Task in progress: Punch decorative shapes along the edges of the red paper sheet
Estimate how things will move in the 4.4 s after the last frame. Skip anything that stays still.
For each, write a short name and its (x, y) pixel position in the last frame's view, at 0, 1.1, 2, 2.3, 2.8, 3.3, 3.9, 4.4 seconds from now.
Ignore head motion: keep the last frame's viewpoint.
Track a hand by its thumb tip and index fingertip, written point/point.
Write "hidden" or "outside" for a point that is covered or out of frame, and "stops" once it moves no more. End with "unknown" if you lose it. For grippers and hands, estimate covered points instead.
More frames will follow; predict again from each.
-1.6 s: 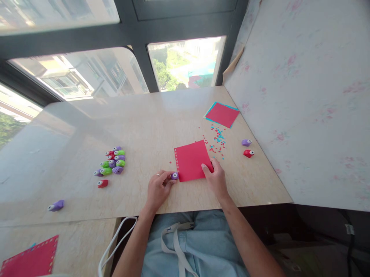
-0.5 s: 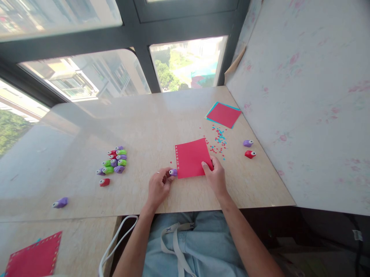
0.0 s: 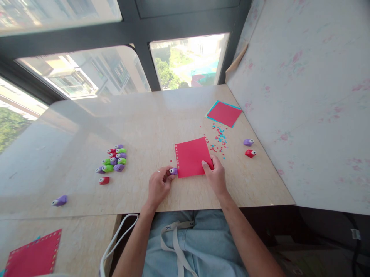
left hand: (172, 175)/(173, 170) (174, 174)/(175, 168) (175, 168)/(169, 178) (179, 166)/(172, 175) (177, 163)/(171, 173) (178, 166)/(172, 174) stops

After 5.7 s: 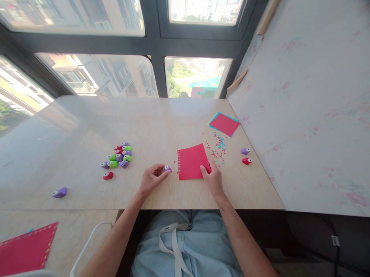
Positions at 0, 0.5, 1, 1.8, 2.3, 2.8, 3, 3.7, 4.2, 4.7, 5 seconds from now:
purple craft punch: (167, 169) (188, 166) (211, 172) (253, 182) (250, 180) stops
purple craft punch: (123, 164) (123, 164) (123, 164) (123, 164) (123, 164) (123, 164) (123, 164) (123, 164) (128, 168) (130, 171) (134, 174)
left hand: (170, 171)/(168, 171) (192, 168)/(188, 167) (256, 182)/(251, 181) (257, 184)/(252, 180) (137, 172)/(140, 174) (135, 182)/(132, 176) (135, 180)/(130, 173) (128, 170)/(120, 163) (129, 169)/(127, 166) (129, 174)/(129, 169) (133, 177)/(132, 173)
right hand: (202, 166)/(203, 161) (200, 166)/(201, 160) (215, 165)/(212, 162) (201, 169)/(203, 165) (201, 168)/(203, 164) (200, 168)/(203, 164) (200, 169)/(203, 165) (199, 169)/(203, 166) stops

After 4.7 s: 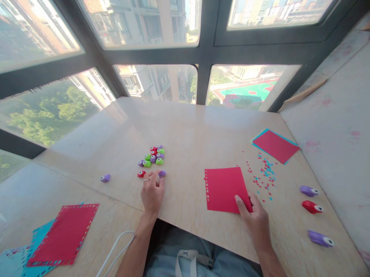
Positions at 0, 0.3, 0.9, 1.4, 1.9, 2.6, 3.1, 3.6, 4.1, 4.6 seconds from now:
purple craft punch: (162, 174) (165, 178) (165, 180) (158, 177) (159, 177) (153, 169) (156, 168) stops
purple craft punch: (153, 159) (153, 159) (153, 159) (153, 159) (153, 159) (153, 159) (153, 159) (155, 160) (157, 160) (162, 164)
green craft punch: (160, 162) (160, 162) (160, 162) (160, 162) (160, 162) (160, 162) (160, 162) (160, 162) (164, 162) (168, 163)
left hand: (160, 178)/(160, 172) (164, 182)/(163, 177) (167, 181)/(163, 178) (162, 179)/(156, 175) (164, 175)/(161, 171) (155, 170)/(155, 163) (158, 167)/(158, 159) (159, 165)/(156, 156) (158, 163)/(156, 157) (161, 168)/(160, 161)

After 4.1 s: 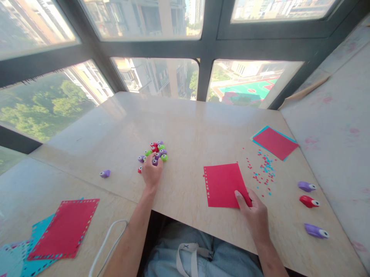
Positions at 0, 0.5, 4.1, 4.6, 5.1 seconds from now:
purple craft punch: (157, 156) (162, 160) (208, 190) stops
green craft punch: (164, 158) (169, 159) (172, 157) stops
right hand: (236, 191)/(237, 194) (236, 192)/(238, 194) (245, 190)/(243, 191) stops

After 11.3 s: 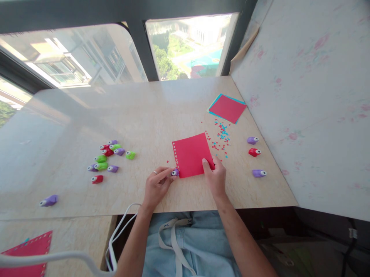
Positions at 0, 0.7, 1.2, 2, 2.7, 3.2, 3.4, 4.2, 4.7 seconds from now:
left hand: (174, 176)/(176, 170) (173, 176)/(175, 170) (175, 176)/(177, 170) (178, 174)/(179, 169) (168, 170)/(163, 183) (178, 168)/(171, 180) (179, 167)/(172, 180) (179, 165)/(171, 177) (180, 167)/(171, 173)

